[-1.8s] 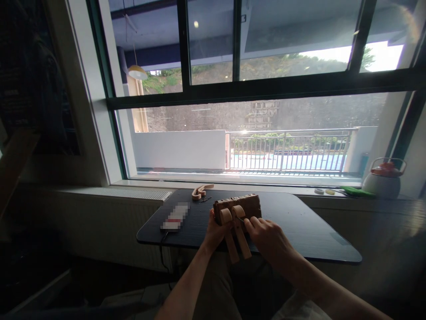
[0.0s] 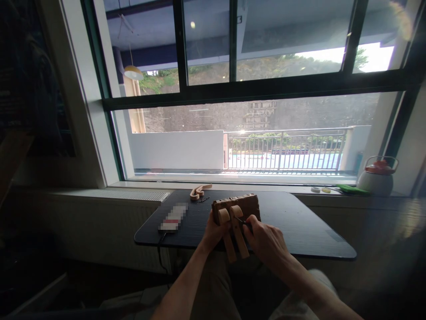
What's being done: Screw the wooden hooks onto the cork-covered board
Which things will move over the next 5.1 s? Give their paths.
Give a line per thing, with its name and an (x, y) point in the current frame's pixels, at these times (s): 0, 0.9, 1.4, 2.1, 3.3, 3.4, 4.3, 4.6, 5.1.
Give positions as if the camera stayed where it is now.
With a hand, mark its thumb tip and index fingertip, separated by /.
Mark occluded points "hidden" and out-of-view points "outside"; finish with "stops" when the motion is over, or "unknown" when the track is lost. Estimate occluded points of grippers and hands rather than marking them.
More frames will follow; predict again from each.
right hand: (247, 224)/(249, 227) (247, 226)/(248, 229) (252, 229)/(246, 232) (247, 225)/(248, 227) (250, 230)/(246, 228) (252, 231)/(245, 230) (253, 233)/(245, 229) (252, 231)/(246, 229) (249, 225)/(249, 224)

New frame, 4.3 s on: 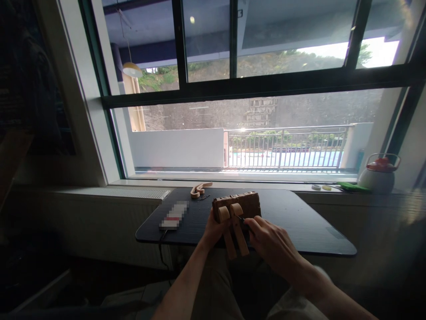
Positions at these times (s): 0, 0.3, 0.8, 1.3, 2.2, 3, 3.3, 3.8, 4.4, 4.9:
right hand: (253, 231)/(246, 226) (252, 229)/(247, 226) (250, 223)/(249, 222) (255, 228)/(245, 224) (255, 229)/(243, 222) (253, 229)/(244, 222) (249, 228)/(245, 221) (252, 224)/(246, 218) (251, 227)/(250, 223) (258, 230)/(246, 225)

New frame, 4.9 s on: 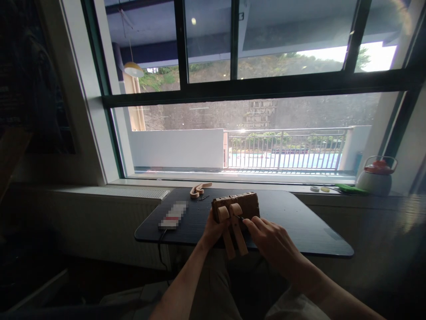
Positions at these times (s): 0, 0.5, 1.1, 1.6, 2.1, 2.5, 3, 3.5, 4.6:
right hand: (256, 231)/(245, 225) (249, 228)/(250, 226) (249, 228)/(244, 229) (247, 225)/(245, 225) (248, 221)/(248, 221) (248, 222)/(246, 217) (250, 220)/(249, 220) (246, 225)/(242, 221) (249, 228)/(247, 226)

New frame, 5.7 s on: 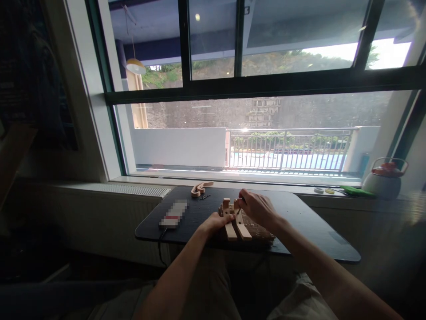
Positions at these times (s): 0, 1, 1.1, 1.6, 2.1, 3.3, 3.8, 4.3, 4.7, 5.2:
small black screwdriver: (240, 205) (232, 198) stops
left hand: (236, 217)/(233, 218) (236, 205)/(237, 208) stops
right hand: (242, 200)/(242, 199) (230, 192)/(234, 192) (230, 194)/(234, 193) stops

